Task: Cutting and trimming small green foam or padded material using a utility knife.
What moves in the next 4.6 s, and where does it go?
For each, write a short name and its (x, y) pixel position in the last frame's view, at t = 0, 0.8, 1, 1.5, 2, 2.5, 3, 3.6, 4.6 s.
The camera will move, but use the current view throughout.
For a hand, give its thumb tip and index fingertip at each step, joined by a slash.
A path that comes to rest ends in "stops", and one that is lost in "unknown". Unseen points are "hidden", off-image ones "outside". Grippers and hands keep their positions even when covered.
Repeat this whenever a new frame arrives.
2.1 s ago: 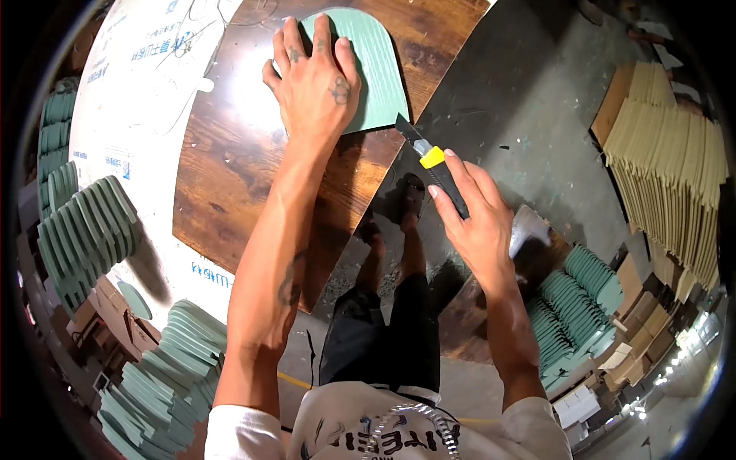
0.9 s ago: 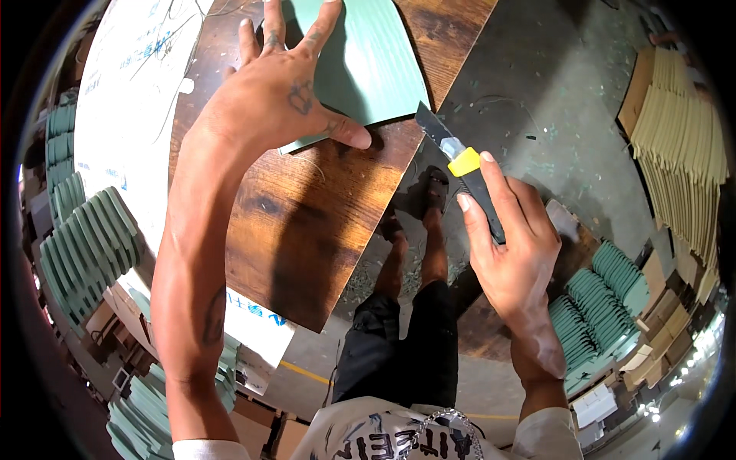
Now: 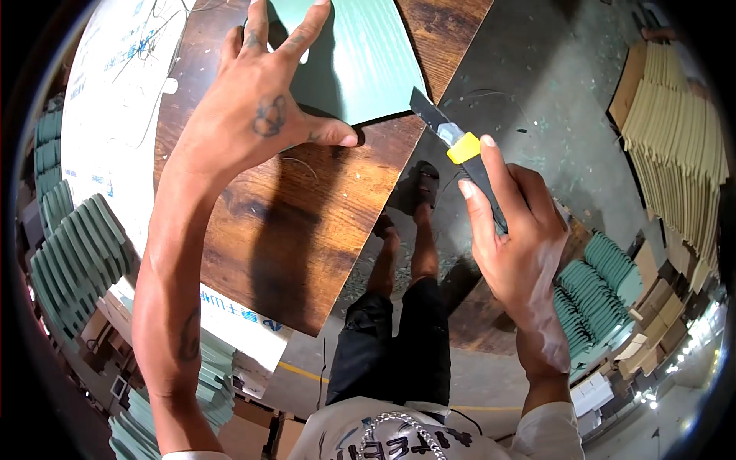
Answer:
green arch-shaped panel: (339, 55) (340, 46) (332, 45) (332, 45) (320, 62) (326, 56) (328, 53) (307, 69) (287, 104)
yellow and black utility knife: (466, 154) (458, 91) (447, 75) (439, 19) (448, 54) (449, 73) (458, 54) (443, 37) (425, 60)
thin trimmed edge strip: hidden (445, 61) (447, 44) outside (479, 14) (491, 47) (504, 18) outside outside
left hand: (346, 133)/(303, 18) (373, 140)/(330, 4) (298, 117)/(314, 21) (302, 139)/(338, 15) (288, 138)/(338, 23) (405, 118)/(272, 45) (397, 116)/(277, 35) (342, 145)/(272, 33) (270, 188)/(298, 53)
right hand: (465, 192)/(484, 144) (466, 131)/(473, 81) (454, 117)/(464, 64) (453, 45)/(455, 10) (462, 86)/(459, 41) (460, 112)/(466, 61) (469, 89)/(469, 42) (462, 66)/(450, 20) (454, 91)/(425, 40)

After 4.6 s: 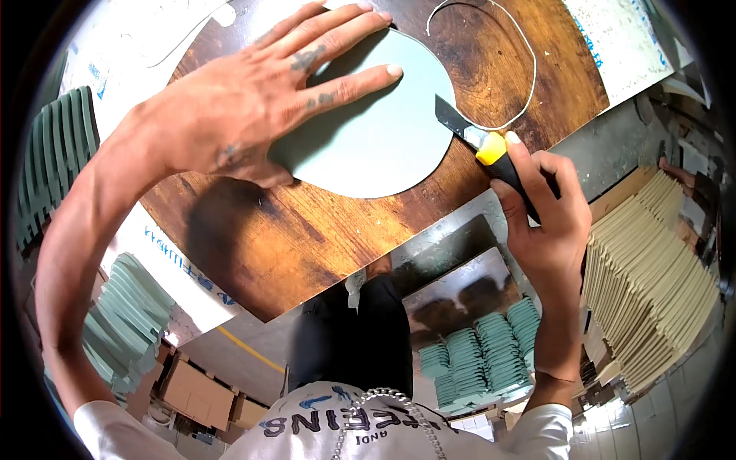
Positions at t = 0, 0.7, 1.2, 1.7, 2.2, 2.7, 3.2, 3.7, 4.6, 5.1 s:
green arch-shaped panel: (351, 113) (360, 107) (352, 108) (362, 105) (353, 96) (343, 98) (346, 101) (412, 156) (383, 130) (414, 181)
yellow and black utility knife: (492, 152) (484, 156) (486, 157) (494, 123) (488, 57) (380, 3) (569, 41) (473, 286) (477, 256) (526, 179)
thin trimmed edge strip: (532, 58) (541, 89) (544, 63) (507, 13) outside outside hidden hidden hidden hidden
left hand: (288, 179)/(394, 72) (419, 190)/(327, 58) (361, 70)/(272, 50) (364, 81)/(293, 49) (375, 86)/(302, 50) (386, 86)/(309, 54) (364, 80)/(333, 27) (432, 143)/(470, 103) (409, 183)/(337, 69) (361, 248)/(459, 156)
right hand: (495, 187)/(506, 141) (479, 197)/(498, 152) (485, 190)/(501, 152) (499, 153)/(508, 112) (509, 84)/(489, 34) (412, 16)/outside (571, 51)/(546, 28) (504, 273)/(482, 253) (512, 241)/(485, 211) (522, 178)/(537, 149)

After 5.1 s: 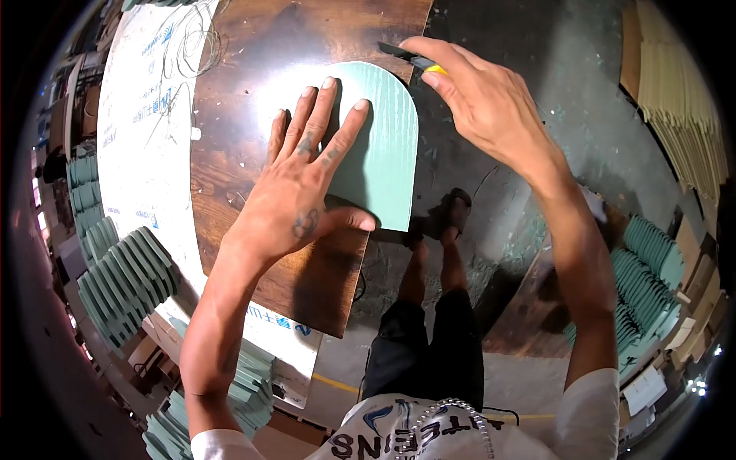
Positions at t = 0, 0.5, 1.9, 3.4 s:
green arch-shaped panel: (354, 147) (356, 149) (350, 153) (345, 164)
yellow and black utility knife: (435, 71) (418, 85) (444, 100) hidden
left hand: (365, 228)/(363, 104) (356, 237)/(364, 109) (338, 237)/(335, 132) (297, 229)/(323, 121)
right hand: (432, 73)/(413, 44) (428, 85)/(391, 64) (438, 101)/(415, 57) (423, 126)/(397, 91)

